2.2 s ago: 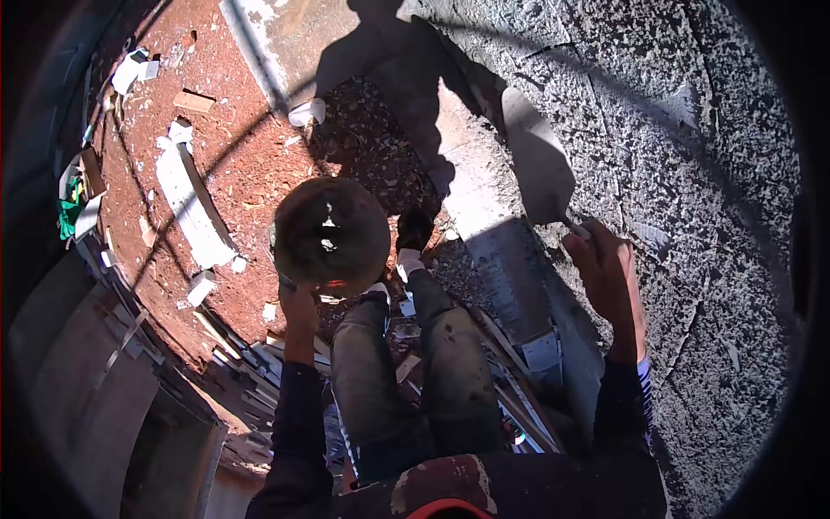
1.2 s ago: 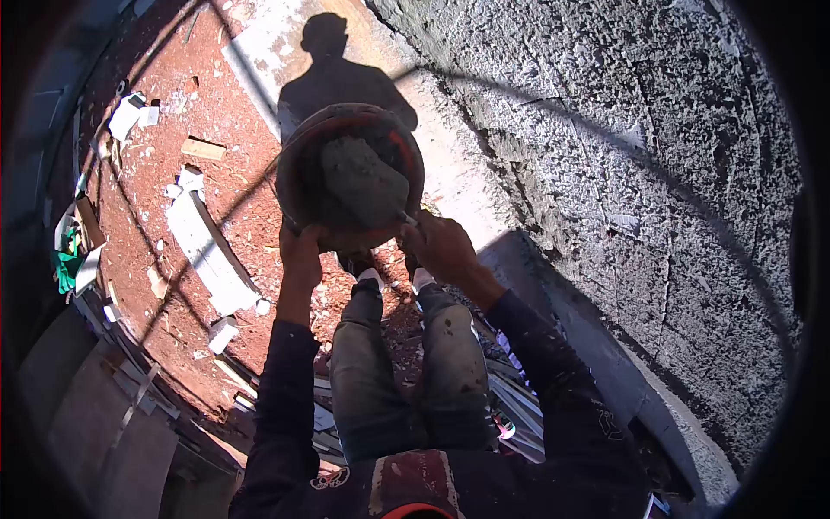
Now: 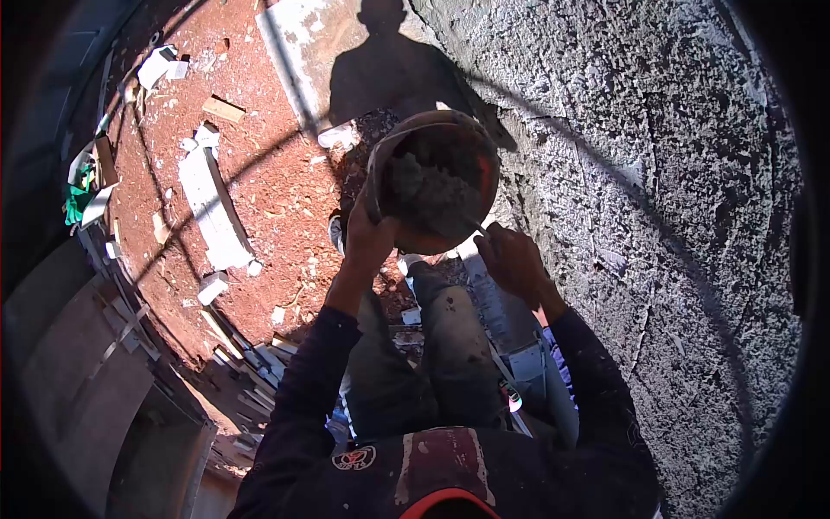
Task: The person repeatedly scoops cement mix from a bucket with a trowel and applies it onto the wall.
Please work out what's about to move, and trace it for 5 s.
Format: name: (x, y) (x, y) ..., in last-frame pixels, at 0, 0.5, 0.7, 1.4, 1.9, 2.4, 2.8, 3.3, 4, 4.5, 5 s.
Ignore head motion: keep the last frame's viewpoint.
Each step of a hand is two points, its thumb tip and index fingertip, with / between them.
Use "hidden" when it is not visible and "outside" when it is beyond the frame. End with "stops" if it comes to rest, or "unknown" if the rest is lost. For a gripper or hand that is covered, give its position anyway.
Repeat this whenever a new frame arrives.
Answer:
white cement-stained bucket: (432, 179) (304, 148) (265, 173) (355, 134) (336, 109) (305, 103) (277, 83) (261, 131) (279, 217) (271, 137) (208, 152)
metal masonry trowel: (444, 205) (373, 142) (506, 85) (369, 184) (312, 122) (319, 128) (301, 122) (255, 118) (436, 121) (298, 165) (202, 136)
left hand: (394, 223)/(384, 181) (277, 178)/(269, 167) (244, 199)/(239, 184) (301, 179)/(302, 116) (288, 165)/(292, 131) (271, 154)/(268, 119) (250, 147)/(242, 97) (234, 178)/(229, 161) (250, 264)/(242, 251) (229, 196)/(227, 146) (181, 198)/(181, 182)
right hand: (475, 239)/(489, 237) (412, 165)/(415, 175) (525, 135)/(517, 140) (391, 219)/(385, 214) (370, 148)/(350, 156) (345, 182)/(359, 169) (287, 169)/(287, 155) (287, 165)/(307, 156) (495, 169)/(511, 169) (331, 224)/(355, 216) (230, 167)/(250, 163)

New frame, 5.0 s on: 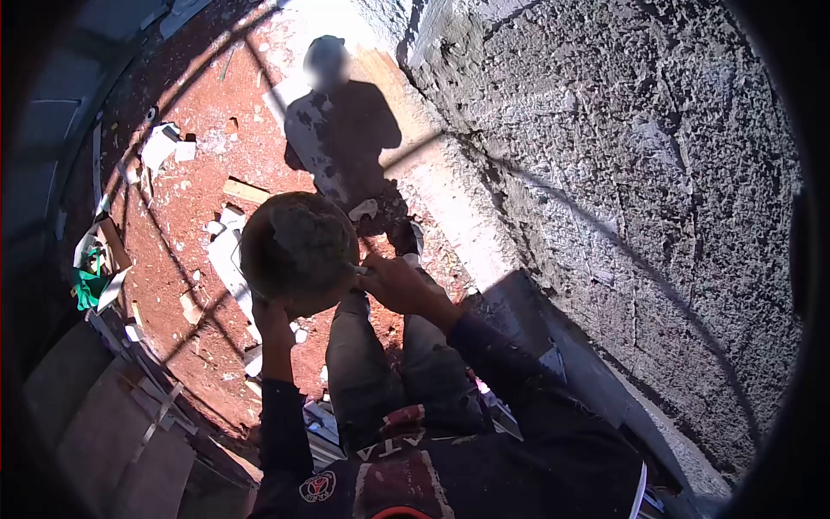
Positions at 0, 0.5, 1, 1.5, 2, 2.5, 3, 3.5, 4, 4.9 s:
white cement-stained bucket: (298, 253) (315, 288) (367, 223) (313, 216) (274, 294) (294, 278) (273, 243) (263, 235) (295, 237) (269, 240)
metal masonry trowel: (319, 249) (517, 126) (386, 246) (329, 228) (461, 90) (381, 207) (305, 260) (279, 212) outside (289, 251)
left hand: (284, 297)/(272, 282) (302, 320)/(286, 315) (341, 263)/(313, 217) (284, 261)/(276, 235) (254, 315)/(239, 307) (266, 282)/(260, 282) (252, 234)/(246, 210) (231, 276)/(223, 267) (261, 258)/(246, 243) (224, 256)/(218, 240)
right hand: (363, 277)/(369, 268) (543, 175)/(543, 172) (406, 275)/(410, 268) (360, 271)/(369, 253) (491, 117)/(484, 123) (445, 226)/(448, 212) (334, 302)/(333, 289) (349, 232)/(359, 232) (584, 26)/(594, 53) (338, 294)/(335, 285)

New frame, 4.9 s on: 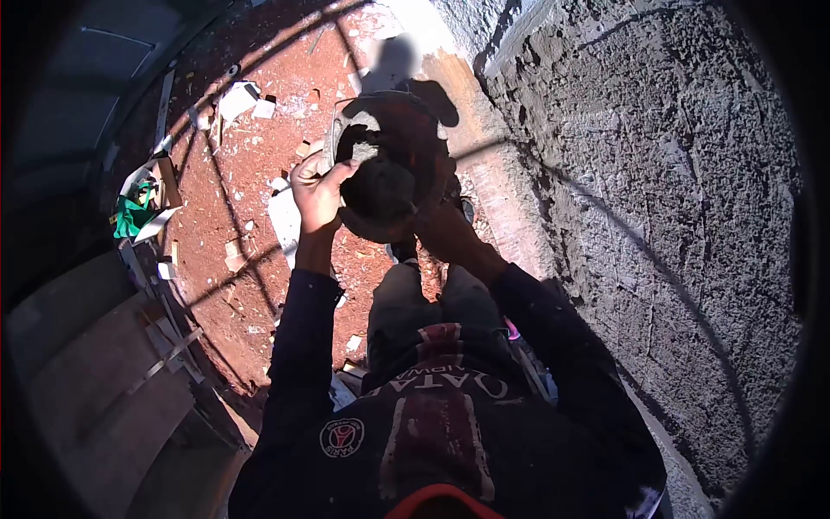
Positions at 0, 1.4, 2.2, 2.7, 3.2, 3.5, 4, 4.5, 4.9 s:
white cement-stained bucket: (389, 163) (425, 218) (406, 290) (415, 248) (369, 263) (407, 268) (463, 320) (433, 320) (414, 261)
metal masonry trowel: (386, 188) (408, 235) (411, 264) (415, 257) (497, 186) (613, 145) (458, 279) (418, 319) (452, 276)
left hand: (347, 168)/(345, 154) (375, 206)/(375, 183) (382, 286)/(387, 272) (367, 248)/(369, 243) (341, 285)/(335, 278) (376, 279)/(368, 270) (448, 317)/(456, 302) (394, 330)/(391, 337) (374, 290)/(372, 285)
right hand: (420, 231)/(418, 224) (456, 284)/(452, 267) (451, 309)/(459, 279) (440, 303)/(425, 294) (521, 195)/(520, 202) (627, 205)/(623, 205) (509, 308)/(496, 288) (446, 350)/(444, 341) (498, 302)/(496, 292)

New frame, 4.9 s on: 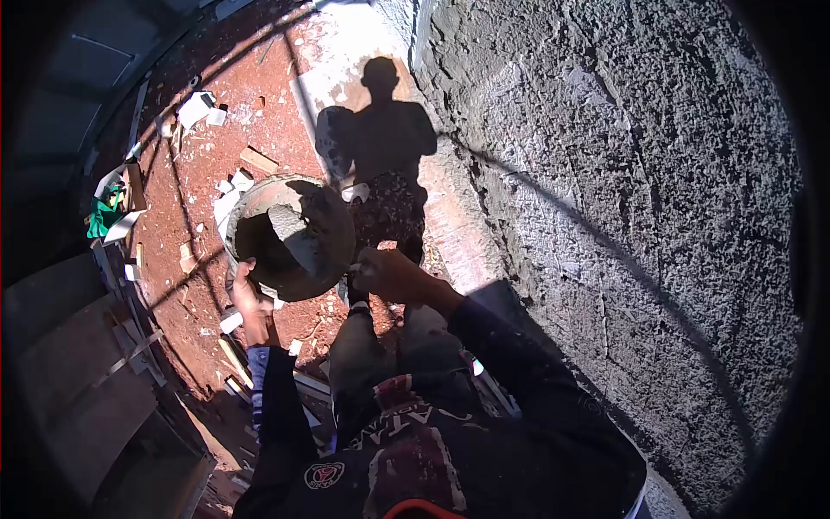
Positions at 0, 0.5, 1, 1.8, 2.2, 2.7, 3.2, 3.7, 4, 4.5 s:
white cement-stained bucket: (290, 237) (326, 280) (278, 314) (272, 392) (297, 299) (298, 346) (335, 323) (230, 374) (164, 371) (159, 362)
metal masonry trowel: (309, 245) (504, 118) (299, 333) (277, 387) (311, 324) (506, 170) (346, 350) (237, 355) (183, 403) (201, 406)
left hand: (249, 264)/(248, 260) (292, 294)/(288, 297) (234, 316)/(230, 309) (224, 383)/(212, 356) (250, 318)/(245, 310) (265, 364)/(265, 359) (282, 327)/(279, 326) (156, 359)/(162, 355) (105, 363)/(96, 340) (104, 352)/(96, 326)
right hand: (364, 276)/(367, 267) (531, 197)/(528, 201) (354, 361)/(354, 344) (312, 417)/(308, 407) (348, 369)/(351, 355) (514, 206)/(514, 212) (399, 372)/(396, 362) (289, 387)/(309, 379) (241, 436)/(244, 425) (231, 426)/(234, 413)

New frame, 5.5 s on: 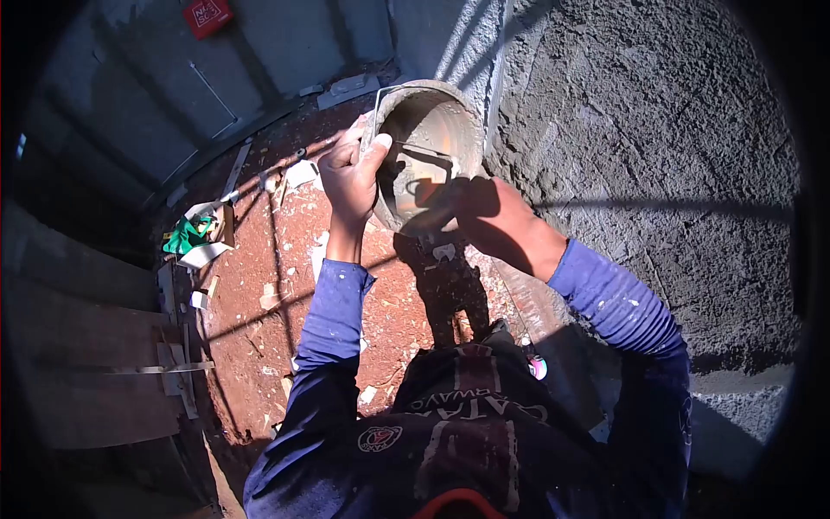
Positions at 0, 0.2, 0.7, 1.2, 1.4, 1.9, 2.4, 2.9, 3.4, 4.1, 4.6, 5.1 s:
white cement-stained bucket: (421, 156) (425, 152) (433, 159) (416, 208) (371, 255) (404, 351) (411, 317) (371, 268) (355, 243) stops
metal masonry trowel: (431, 215) (429, 217) (427, 197) (410, 247) (360, 269) (567, 222) (511, 300) (473, 328) (427, 305) (452, 241) stops
left hand: (385, 137)/(384, 126) (402, 139)/(402, 127) (435, 140)/(394, 150) (394, 196)/(390, 212) (341, 247)/(345, 247) (380, 356)/(367, 351) (394, 332)/(394, 337) (352, 279)/(352, 282) (372, 360)/(367, 355) (355, 345)/(355, 342) (453, 402)/(451, 387) (495, 365)/(508, 358)
right hand: (457, 208)/(444, 201) (466, 204)/(457, 197) (479, 209)/(487, 201) (441, 250)/(444, 254) (432, 272)/(432, 266) (575, 201)/(575, 206) (523, 276)/(526, 277) (444, 316)/(451, 316) (413, 284)/(420, 287) (467, 455)/(471, 454) (510, 484)/(507, 484) (389, 476)/(384, 477)

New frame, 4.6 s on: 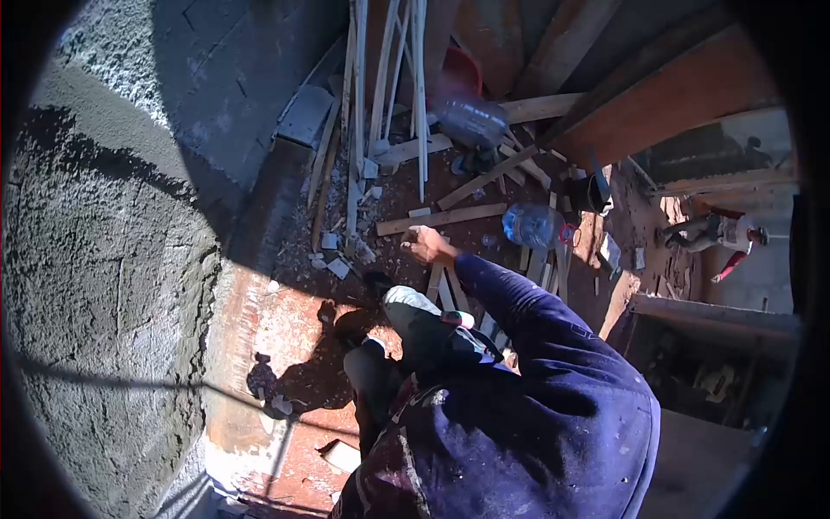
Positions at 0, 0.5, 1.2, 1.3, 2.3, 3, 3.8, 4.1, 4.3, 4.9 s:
metal masonry trowel: (265, 396) (265, 396) (265, 396) (265, 396) (265, 396) (265, 396) (266, 404) (220, 406) (218, 386) (239, 429)
gray cement-coated bucket: hidden hidden hidden hidden (616, 386) (519, 402) (288, 412) (255, 412) (252, 405) (263, 401)
white plastic scrap: (281, 405) (281, 405) (281, 405) (281, 405) (281, 405) (281, 405) (281, 405) (244, 432) (236, 436) (233, 445)
left hand: (374, 381)/(364, 379) (314, 382)/(298, 363) (414, 419)/(414, 420) (432, 403)/(432, 407) (528, 388)/(532, 382) (545, 406)/(545, 407) (291, 411)/(302, 413) (245, 403)/(258, 406) (246, 401)/(259, 402) (290, 410)/(295, 410)
right hand: (406, 250)/(408, 247) (482, 337)/(487, 345) (278, 322)/(279, 315) (270, 345)/(270, 337) (295, 435)/(295, 430) (330, 427)/(324, 421) (270, 398)/(262, 396) (223, 403)/(218, 397) (222, 381)/(218, 376) (250, 439)/(250, 437)

